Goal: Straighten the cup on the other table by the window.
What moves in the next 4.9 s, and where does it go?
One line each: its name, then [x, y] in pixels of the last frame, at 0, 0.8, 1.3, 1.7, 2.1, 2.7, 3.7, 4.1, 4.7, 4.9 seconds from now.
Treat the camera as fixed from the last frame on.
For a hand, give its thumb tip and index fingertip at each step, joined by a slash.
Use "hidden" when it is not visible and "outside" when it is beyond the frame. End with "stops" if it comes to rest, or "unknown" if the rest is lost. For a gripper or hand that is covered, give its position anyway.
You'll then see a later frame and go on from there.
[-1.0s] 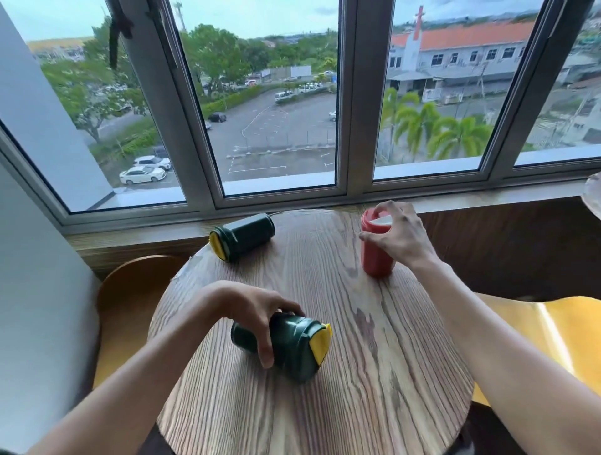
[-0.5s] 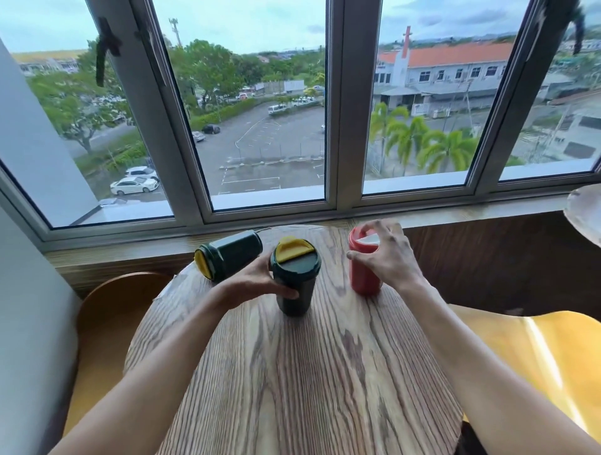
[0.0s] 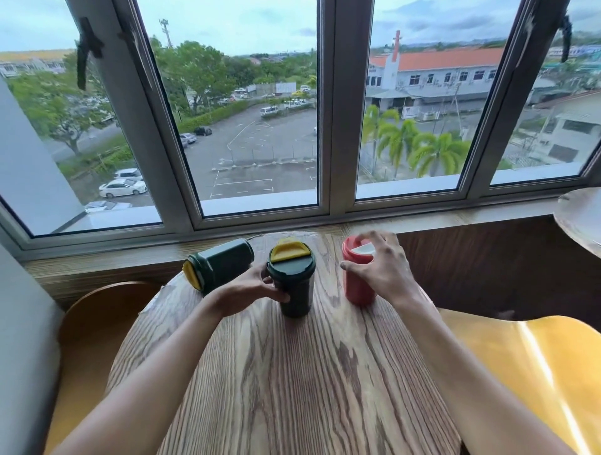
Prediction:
dark green tumbler with yellow lid flap: [292, 278] [303, 272] [303, 272] [301, 263] stops
red tumbler with white lid flap: [360, 272] [363, 271] [351, 289] [320, 311] [317, 314] [313, 312] [306, 317] stops
left hand: [287, 303]/[295, 266] [304, 296]/[298, 267] [305, 294]/[294, 266] [298, 295]/[283, 265] [306, 305]/[294, 272] [326, 331]/[297, 282] [315, 336]/[291, 286] [270, 296]/[251, 271] [221, 279]/[188, 258] [219, 281]/[187, 255]
right hand: [340, 265]/[356, 242] [348, 273]/[367, 240] [334, 301]/[361, 258] [301, 329]/[331, 275] [347, 295]/[346, 258] [304, 251]/[306, 240] [303, 252]/[307, 241] [313, 242]/[323, 232] [302, 242]/[303, 227] [296, 248]/[300, 237]

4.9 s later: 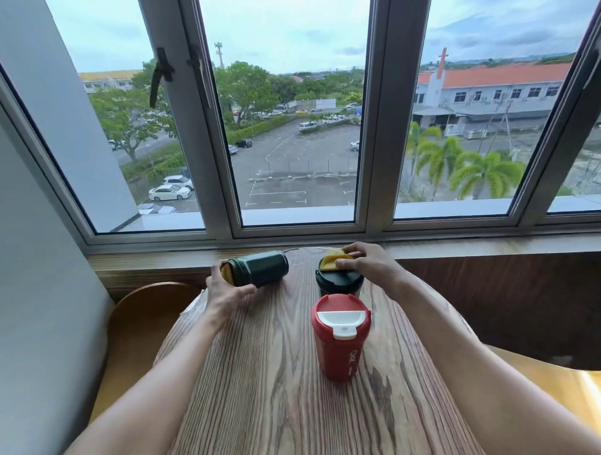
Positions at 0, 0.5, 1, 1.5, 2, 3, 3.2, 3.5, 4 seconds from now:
red tumbler with white lid flap: [340, 338] [340, 338] [340, 338] [340, 338] [340, 338] [321, 334] stops
dark green tumbler with yellow lid flap: [254, 270] [293, 297] [295, 296] [293, 293] stops
left hand: [256, 289]/[228, 262] [277, 310]/[305, 264] [277, 307]/[303, 260] [282, 306]/[306, 255] [318, 327]/[305, 305] [288, 276]/[284, 262] stops
right hand: [334, 265]/[338, 254] [334, 263]/[339, 254] [335, 262]/[339, 252] [342, 261]/[349, 254] [367, 327]/[358, 313] [319, 353]/[327, 309] [316, 348]/[323, 305] [324, 343]/[326, 306] [307, 344]/[317, 305]

